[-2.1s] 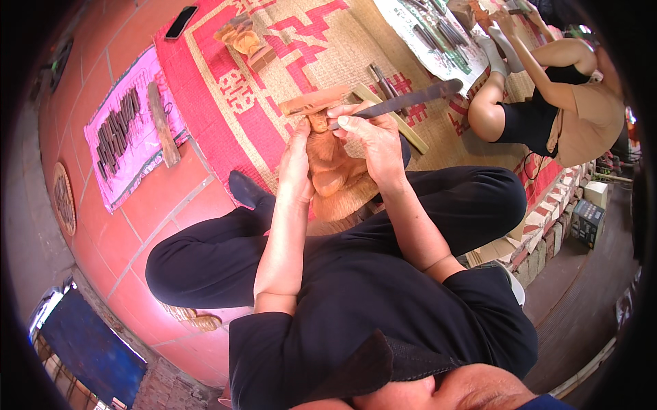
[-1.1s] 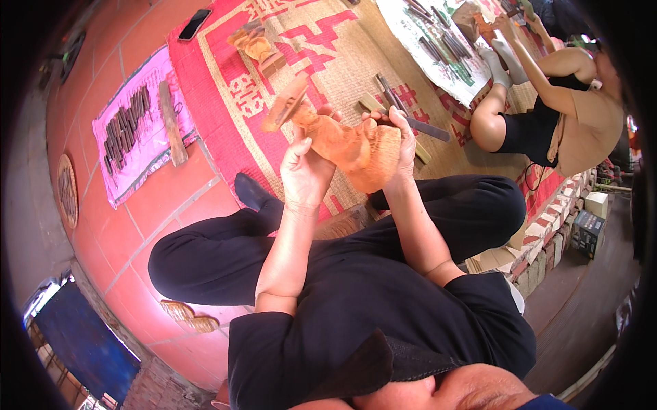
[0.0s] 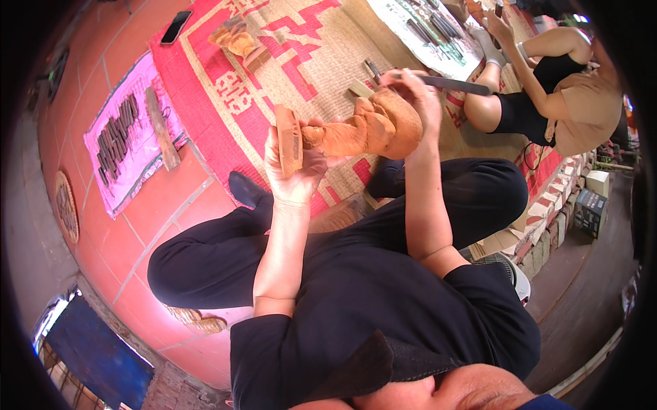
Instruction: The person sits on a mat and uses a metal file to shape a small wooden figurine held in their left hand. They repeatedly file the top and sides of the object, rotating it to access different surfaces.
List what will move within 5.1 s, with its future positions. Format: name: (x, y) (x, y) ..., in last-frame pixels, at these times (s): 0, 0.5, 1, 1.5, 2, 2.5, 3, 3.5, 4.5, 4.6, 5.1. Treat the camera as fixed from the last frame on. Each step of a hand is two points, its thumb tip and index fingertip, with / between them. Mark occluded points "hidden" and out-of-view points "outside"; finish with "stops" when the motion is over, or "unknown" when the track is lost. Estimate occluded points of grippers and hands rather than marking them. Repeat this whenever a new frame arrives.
carved wooden figurine: (351, 133) (332, 128) (329, 121) (314, 115) (320, 130) (317, 134) (316, 140) (319, 139) (313, 140) (319, 147) (321, 161)
long flat metal file: (436, 82) (439, 106) (447, 95) (442, 116) (425, 117) (406, 100) (367, 110) (369, 113) (401, 76) (398, 80) (394, 110)
left hand: (267, 131)/(297, 121) (250, 135)/(278, 119) (243, 135)/(272, 115) (237, 138)/(258, 114) (250, 132)/(277, 114) (267, 120)/(281, 114) (272, 124)/(289, 121) (293, 140)/(304, 124) (299, 126)/(307, 111) (314, 140)/(310, 115) (331, 152)/(308, 119)
right hand: (404, 73)/(401, 74) (355, 129)/(359, 123) (375, 104)/(378, 99) (380, 100)/(386, 102) (346, 119)/(355, 110) (342, 106)/(349, 102) (336, 124)/(338, 122) (341, 125)/(343, 123) (347, 92)/(352, 87) (343, 103)/(351, 96) (339, 123)/(346, 123)

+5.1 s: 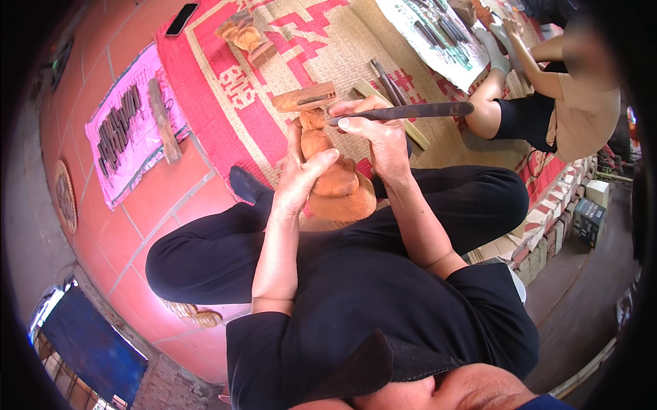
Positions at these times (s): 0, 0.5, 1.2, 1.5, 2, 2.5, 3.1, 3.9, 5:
left hand: (336, 151)/(312, 117) (335, 147)/(313, 114) (333, 146)/(316, 114) (326, 144)/(313, 114) (323, 140)/(310, 115) (321, 141)/(311, 114) (337, 146)/(311, 109) (336, 146)/(305, 107) (329, 149)/(314, 114)
right hand: (344, 123)/(351, 123) (338, 127)/(345, 123) (333, 127)/(338, 126) (336, 123)/(342, 125) (335, 124)/(339, 125) (344, 118)/(347, 118) (335, 118)/(337, 119) (338, 114)/(341, 118) (343, 115)/(341, 114)

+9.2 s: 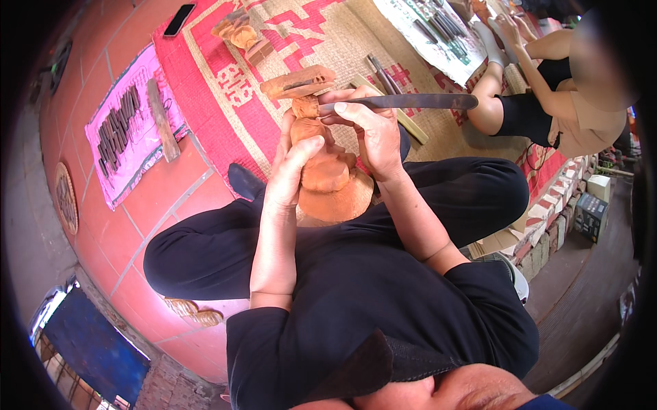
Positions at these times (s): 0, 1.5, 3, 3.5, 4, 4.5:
long flat metal file: (398, 101) (391, 110) (389, 109) (391, 107) (396, 108) (399, 115)
left hand: (319, 138)/(309, 108) (317, 137)/(304, 107) (317, 136)/(296, 109) (316, 135)/(294, 110) (320, 136)/(301, 105) (318, 136)/(303, 108)
right hand: (341, 106)/(335, 106) (327, 118)/(327, 119) (327, 119)/(322, 109) (328, 118)/(326, 114) (325, 120)/(328, 115) (331, 114)/(333, 112)

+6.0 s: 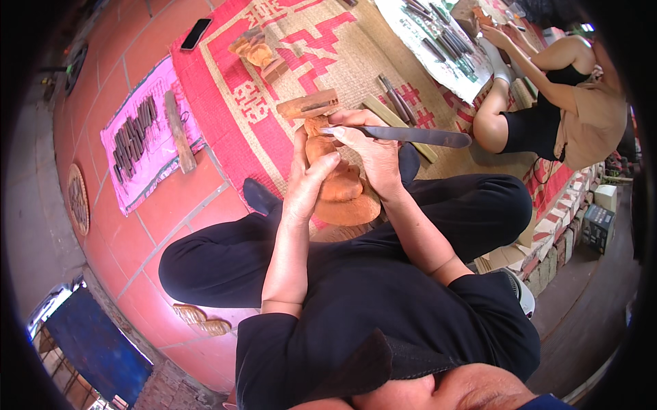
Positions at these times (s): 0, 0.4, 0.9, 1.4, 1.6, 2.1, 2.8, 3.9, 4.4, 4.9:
right hand: (341, 133)/(341, 127) (342, 129)/(340, 124) (341, 133)/(341, 129) (337, 132)/(338, 130) (340, 134)/(341, 132) (338, 133)/(338, 126) (341, 134)/(341, 131) (343, 127)/(342, 126) (343, 125)/(345, 125) (351, 120)/(351, 121)

